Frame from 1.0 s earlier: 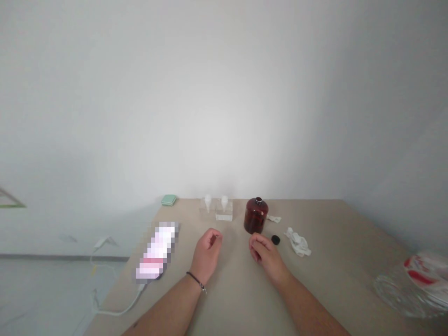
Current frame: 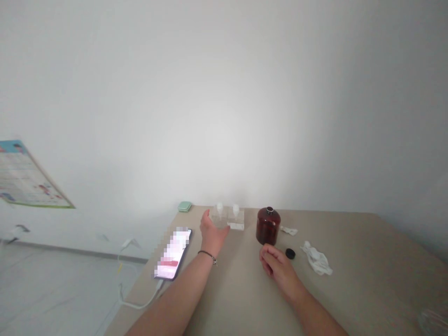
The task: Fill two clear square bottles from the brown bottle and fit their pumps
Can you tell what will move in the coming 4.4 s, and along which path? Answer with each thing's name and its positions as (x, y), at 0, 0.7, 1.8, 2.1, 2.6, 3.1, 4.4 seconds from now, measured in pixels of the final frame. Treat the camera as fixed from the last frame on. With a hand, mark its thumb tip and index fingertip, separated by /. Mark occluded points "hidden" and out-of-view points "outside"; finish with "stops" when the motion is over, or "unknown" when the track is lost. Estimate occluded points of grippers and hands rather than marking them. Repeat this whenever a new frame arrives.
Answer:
clear square bottle: (218, 217) (220, 217) (246, 275) stops
white pump: (220, 207) (218, 207) (248, 260) (247, 263) (246, 263) (245, 261) (246, 257)
left hand: (226, 226)/(210, 210) (225, 222)/(213, 201) (242, 292)/(246, 248) (254, 300)/(250, 253) (254, 296)/(250, 257) (253, 293)/(247, 253) (254, 289)/(253, 251)
right hand: (260, 251)/(262, 261) (257, 256)/(258, 264) (246, 266)/(248, 257) (240, 269)/(242, 255) (244, 270)/(240, 262) (244, 267)/(244, 257) (247, 261)/(240, 250)

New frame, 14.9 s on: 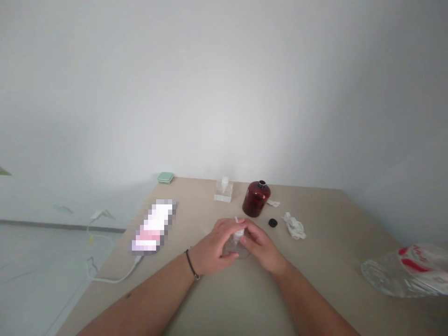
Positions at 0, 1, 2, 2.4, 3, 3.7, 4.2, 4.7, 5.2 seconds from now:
clear square bottle: (234, 245) (234, 244) (241, 240) (240, 239) (240, 239) (241, 240) (240, 238) (239, 238) (235, 234)
white pump: (239, 232) (239, 230) (298, 208) (281, 207) (274, 204) stops
left hand: (236, 254)/(246, 226) (236, 254)/(242, 221) (237, 259)/(235, 215) (237, 258)/(235, 216) (236, 257)/(236, 216) (237, 258)/(235, 216) (238, 256)/(232, 212) (241, 261)/(231, 211) (235, 250)/(226, 208)
right hand: (241, 238)/(234, 225) (236, 239)/(233, 226) (290, 213)/(292, 202) (286, 215)/(277, 203) (268, 212)/(268, 206) (284, 210)/(281, 205) (294, 216)/(288, 211) (291, 219)/(289, 211) (299, 222)/(290, 212)

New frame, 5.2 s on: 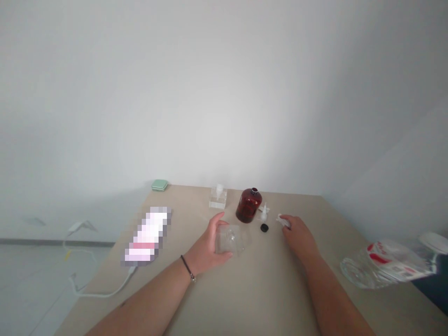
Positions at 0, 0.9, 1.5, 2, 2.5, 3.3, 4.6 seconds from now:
clear square bottle: (230, 239) (223, 231) (223, 230) (223, 231) (224, 231) (225, 231) (228, 236)
brown bottle: (249, 205) (249, 205) (249, 205) (249, 205) (249, 205) (249, 205) (265, 237)
crumpled white tissue: (283, 222) (245, 187) (239, 190) (244, 189) (244, 189) (285, 228) hidden
left hand: (230, 255)/(222, 214) (226, 244)/(218, 210) (227, 243)/(218, 210) (228, 243)/(219, 210) (227, 244)/(218, 210) (226, 246)/(219, 211) (227, 252)/(222, 214)
right hand: (287, 226)/(279, 216) (262, 193)/(243, 186) (251, 187)/(243, 189) (251, 191)/(251, 188) (256, 191)/(244, 189) (290, 224)/(287, 221) (259, 235)/(263, 208)

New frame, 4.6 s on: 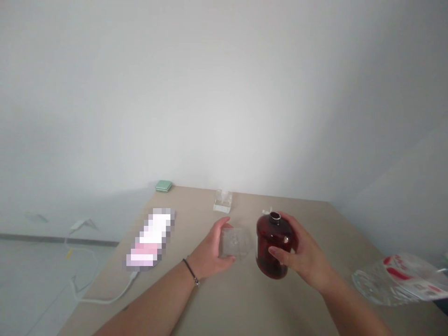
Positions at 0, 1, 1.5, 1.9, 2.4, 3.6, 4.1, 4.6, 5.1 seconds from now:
brown bottle: (274, 245) (265, 246) (262, 245) stops
left hand: (233, 259)/(228, 219) (237, 268)/(231, 222) stops
right hand: (268, 244)/(272, 214) (268, 259)/(253, 231) (268, 254)/(250, 232) (268, 253)/(250, 232) (269, 252)/(249, 232) (268, 250)/(250, 232) stops

